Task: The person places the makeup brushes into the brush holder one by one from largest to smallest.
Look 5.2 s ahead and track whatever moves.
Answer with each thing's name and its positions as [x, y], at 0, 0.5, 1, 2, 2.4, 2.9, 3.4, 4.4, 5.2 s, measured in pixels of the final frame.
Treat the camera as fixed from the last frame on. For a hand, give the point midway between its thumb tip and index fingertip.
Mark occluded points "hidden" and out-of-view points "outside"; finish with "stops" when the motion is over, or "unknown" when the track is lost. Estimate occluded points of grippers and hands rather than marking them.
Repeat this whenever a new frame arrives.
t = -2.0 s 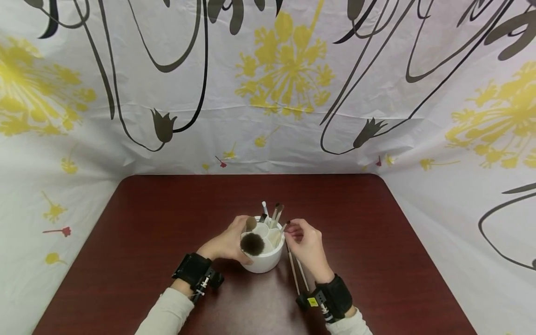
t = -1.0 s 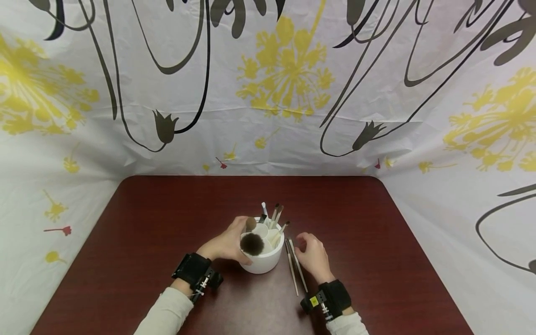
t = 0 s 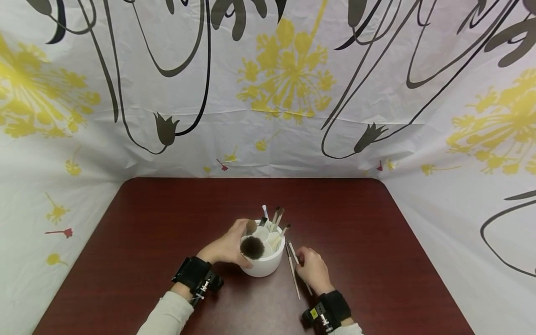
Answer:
white-handled flat makeup brush: [300, 267] [301, 266] [302, 263] [300, 243] [296, 239] [295, 238] [294, 237] [284, 244] [278, 245]
right hand: [301, 263] [302, 262] [304, 257] [303, 240] [301, 238] [301, 238] [298, 239] [287, 246] [299, 244]

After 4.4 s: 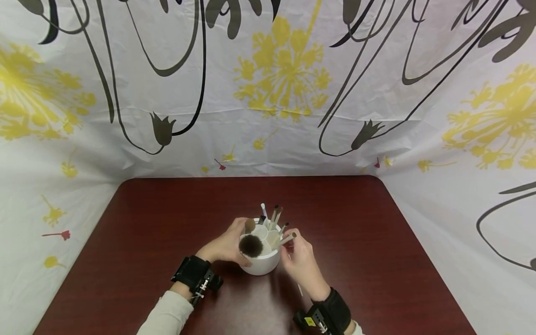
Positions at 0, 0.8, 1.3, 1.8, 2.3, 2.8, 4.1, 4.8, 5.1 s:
thin dark-tipped makeup brush: [295, 274] [295, 274] [295, 274] [295, 274] [293, 270] [294, 270] [297, 242] [292, 235] [289, 233]
right hand: [285, 244] [298, 242] [297, 247] [295, 258] [293, 263] [294, 264] [301, 239] [297, 232] [296, 230]

